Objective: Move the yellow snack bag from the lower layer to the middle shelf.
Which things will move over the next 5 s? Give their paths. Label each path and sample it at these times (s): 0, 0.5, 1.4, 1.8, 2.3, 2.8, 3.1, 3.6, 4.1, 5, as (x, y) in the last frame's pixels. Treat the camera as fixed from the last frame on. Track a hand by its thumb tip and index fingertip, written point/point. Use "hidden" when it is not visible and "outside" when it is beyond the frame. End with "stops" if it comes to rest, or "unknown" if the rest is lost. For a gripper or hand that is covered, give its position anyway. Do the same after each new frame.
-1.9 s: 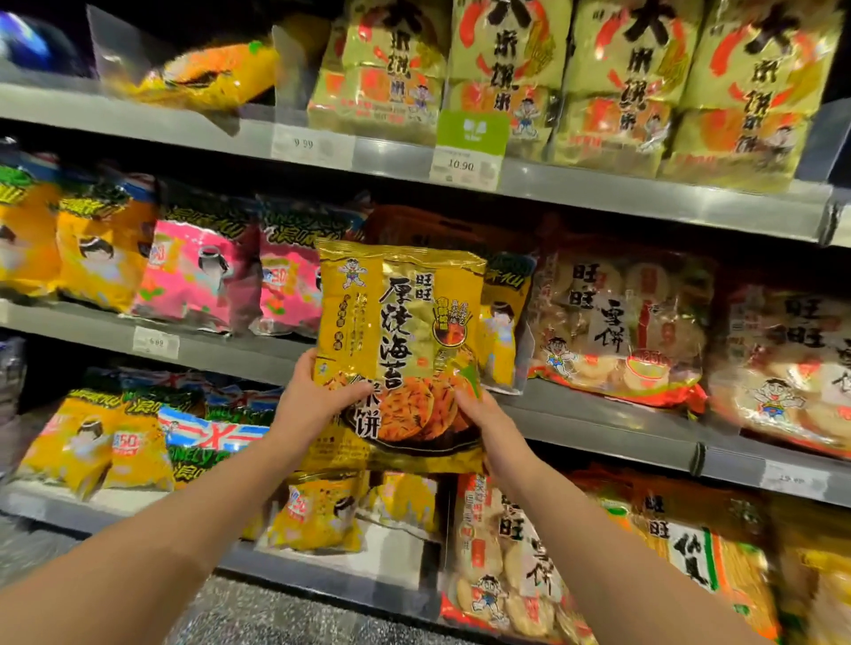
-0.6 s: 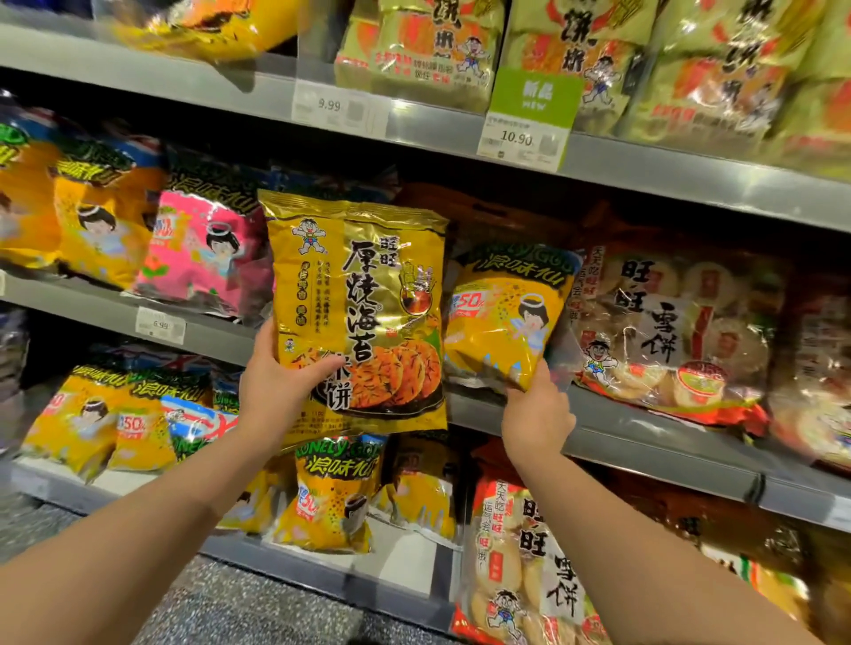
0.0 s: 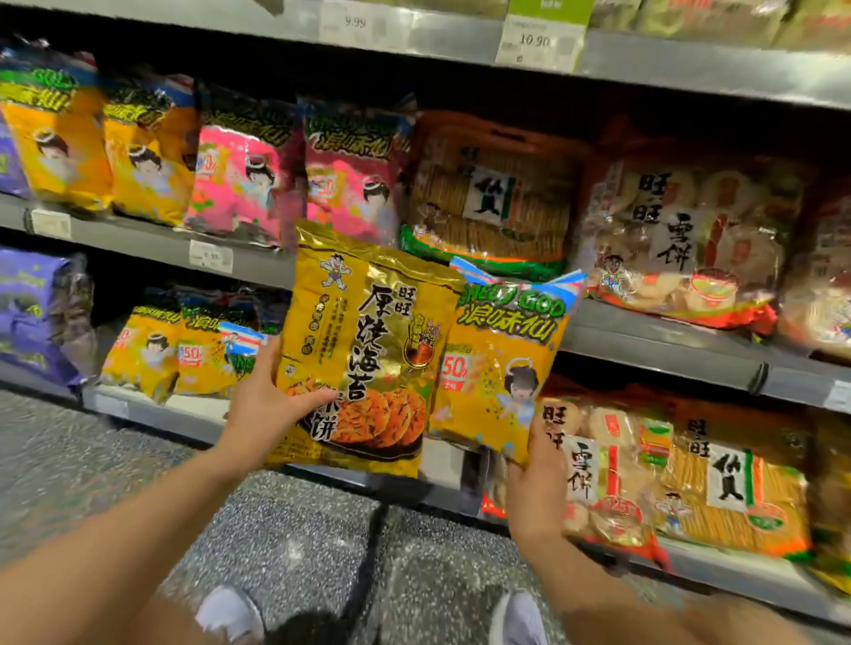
gold seaweed rice cracker bag: (363, 356) (372, 370) (384, 345) (388, 342) (387, 340) (390, 331) (399, 245) (338, 73) outside outside
yellow Lonely God snack bag: (503, 359) (466, 417) (457, 402) (457, 402) (456, 401) (485, 364) stops
left hand: (337, 392)/(290, 332) (345, 421)/(315, 361) (351, 407)/(324, 351) (366, 403)/(324, 343) (361, 399)/(326, 342) (367, 387)/(314, 323) (365, 313)/(296, 240) (308, 105)/(195, 43) outside outside
right hand: (515, 464)/(523, 413) (477, 497)/(486, 467) (457, 477)/(486, 457) (442, 492)/(459, 460) (451, 486)/(463, 460) (462, 401)/(452, 418) (495, 340)/(480, 361) (476, 151)/(454, 167) outside outside

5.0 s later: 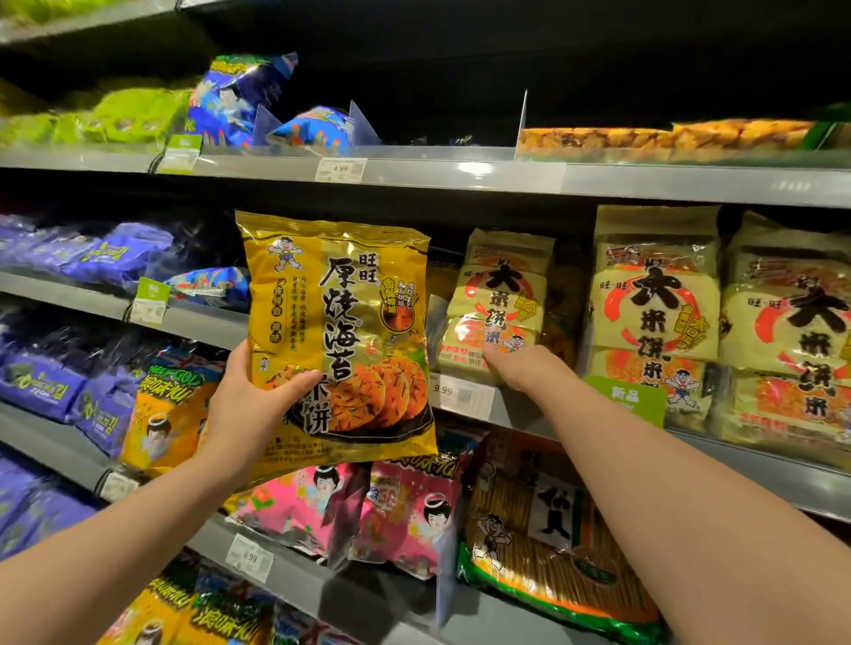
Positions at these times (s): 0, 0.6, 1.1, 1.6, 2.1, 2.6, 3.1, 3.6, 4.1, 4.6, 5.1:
gold seaweed rice cracker bag: (339, 339) (346, 348) (346, 349) (342, 331) (329, 331) (271, 393) (320, 487) (317, 594) (438, 563) (488, 584) (478, 571)
pale yellow big rice cracker pack: (495, 303) (486, 299) (476, 283) (502, 289) (501, 286) (517, 431) (554, 583) outside (600, 595) (591, 628) (551, 609)
pale yellow big rice cracker pack: hidden hidden hidden hidden hidden (575, 339) (587, 447) (609, 644) (636, 597) (653, 568) (661, 561)
left hand: (318, 369)/(274, 333) (327, 378)/(284, 345) (327, 381)/(282, 346) (320, 368)/(273, 329) (316, 366)/(257, 328) (260, 442)/(190, 392) (307, 544)/(222, 480) outside/(222, 574) (418, 617)/(354, 537) (468, 638)/(413, 552) (465, 620)/(410, 547)
right hand: (480, 340)/(523, 366) (469, 350)/(532, 335) (480, 323)/(523, 310) (533, 307)/(554, 294) (582, 266)/(582, 278) (626, 422)/(647, 438) (663, 603)/(672, 605) outside (671, 558)/(665, 561) (627, 599)/(640, 553) (623, 605)/(635, 557)

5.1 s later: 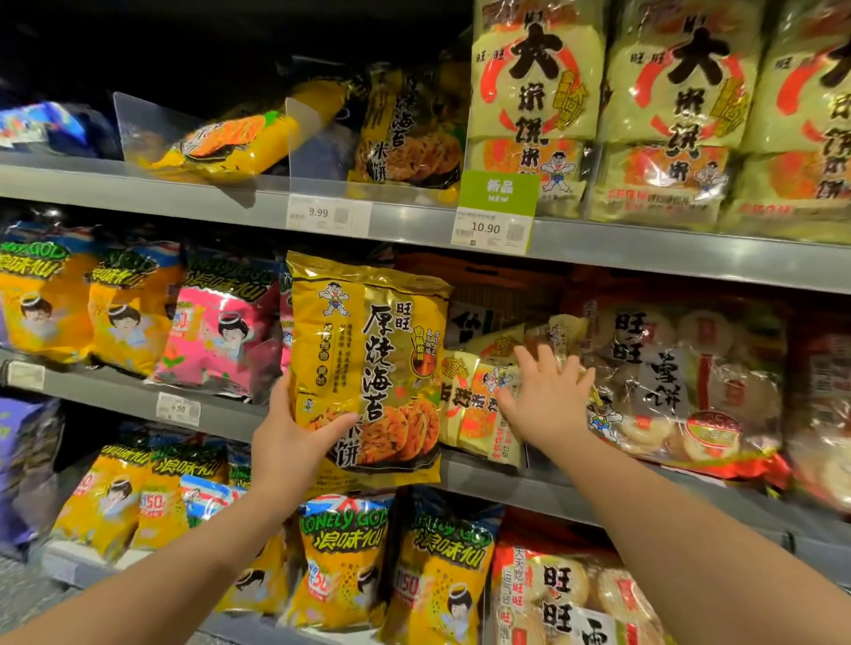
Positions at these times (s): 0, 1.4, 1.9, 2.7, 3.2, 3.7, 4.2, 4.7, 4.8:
gold seaweed rice cracker bag: (366, 372) (366, 153) (391, 92) (398, 131) stops
pale yellow big rice cracker pack: (539, 346) (555, 341) (555, 341) hidden hidden hidden hidden hidden hidden
gold seaweed rice cracker bag: (239, 142) (239, 142) (239, 142) (239, 142) (239, 142) (232, 126) (231, 129) (235, 105) (227, 77)
left hand: (357, 411)/(303, 365) (318, 185)/(254, 157) (376, 211)/(363, 156) (389, 217)/(372, 189) (321, 173)/(309, 151) (227, 172)/(228, 165) (210, 181)/(211, 183) (231, 178)/(203, 134) (216, 168)/(159, 111)
right hand: (505, 385)/(521, 349) (366, 245)/(446, 144) (390, 142)/(457, 63) (393, 219)/(401, 199) (333, 173)/(340, 147) (229, 158)/(262, 139) (206, 112)/(271, 134) (245, 156)/(233, 91) (246, 154)/(219, 77)

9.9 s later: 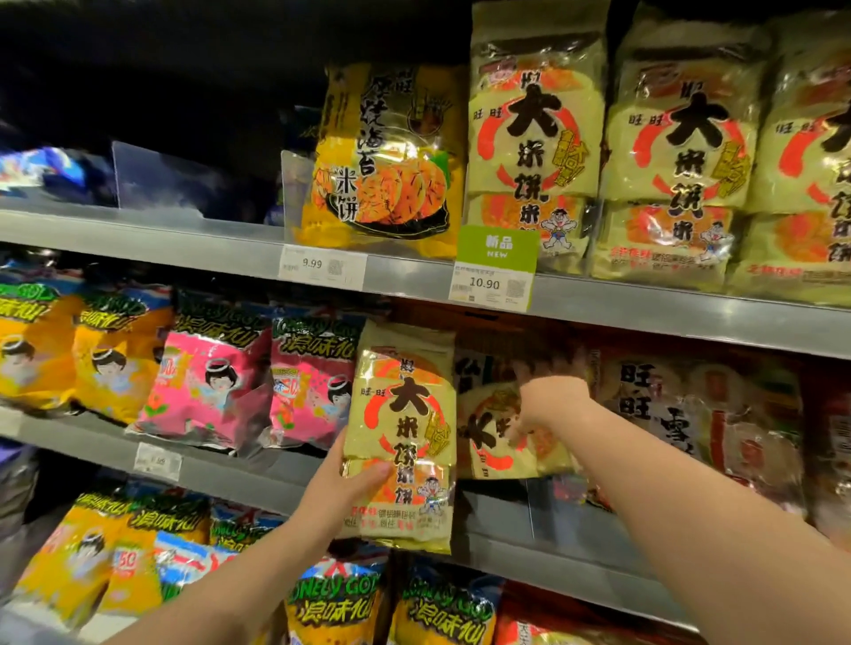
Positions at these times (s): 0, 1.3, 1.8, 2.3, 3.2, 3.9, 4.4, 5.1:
pale yellow big rice cracker pack: (402, 435) (359, 446) (321, 460) (409, 404) (737, 188) (733, 137) (705, 142) (715, 137)
pale yellow big rice cracker pack: (512, 423) (508, 460) (497, 485) (635, 433) outside outside (846, 159) outside
left hand: (396, 463)/(377, 426) (354, 471)/(334, 429) (315, 487)/(301, 442) (390, 450)/(349, 367) (701, 205)/(633, 209) (698, 177)/(677, 131) (634, 283)/(685, 185) (734, 250)/(735, 177)
right hand: (503, 437)/(524, 386) (519, 467)/(491, 399) (518, 501)/(523, 416) (707, 518)/(754, 416) outside (849, 237)/(850, 220) (822, 290)/(817, 213) (828, 249)/outside

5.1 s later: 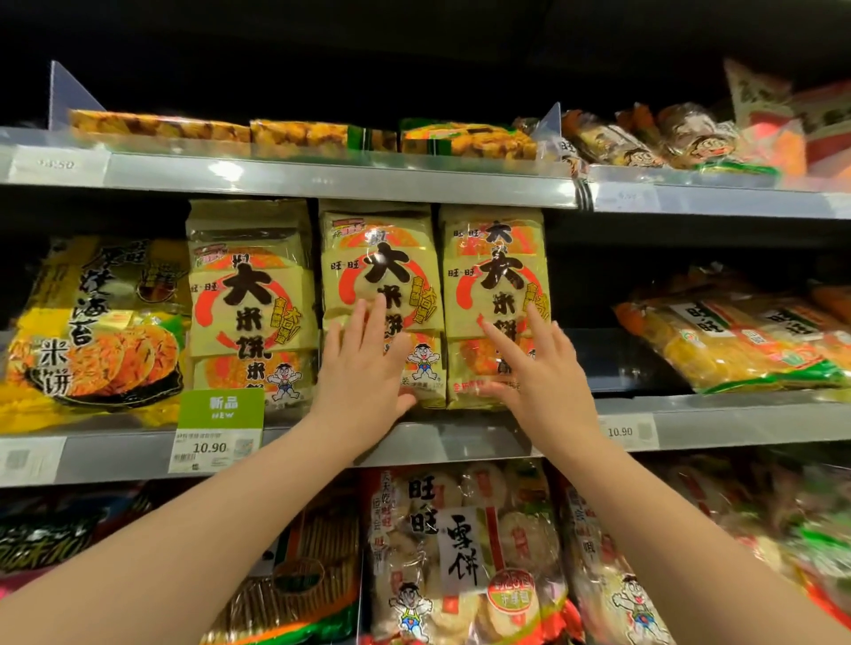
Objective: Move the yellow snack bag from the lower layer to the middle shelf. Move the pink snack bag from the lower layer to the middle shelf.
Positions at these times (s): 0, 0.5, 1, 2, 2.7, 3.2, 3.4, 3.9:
left hand: (421, 385)/(409, 330) (423, 385)/(436, 305) (420, 386)/(431, 307) (391, 395)/(427, 324) (401, 416)/(423, 342) (370, 503)/(388, 434) (327, 576)/(346, 499) outside/(186, 605)
right hand: (477, 377)/(484, 312) (479, 406)/(483, 333) (493, 400)/(482, 320) (548, 392)/(484, 345) (490, 404)/(455, 351) (459, 494)/(436, 434) (416, 567)/(401, 501) outside/(326, 607)

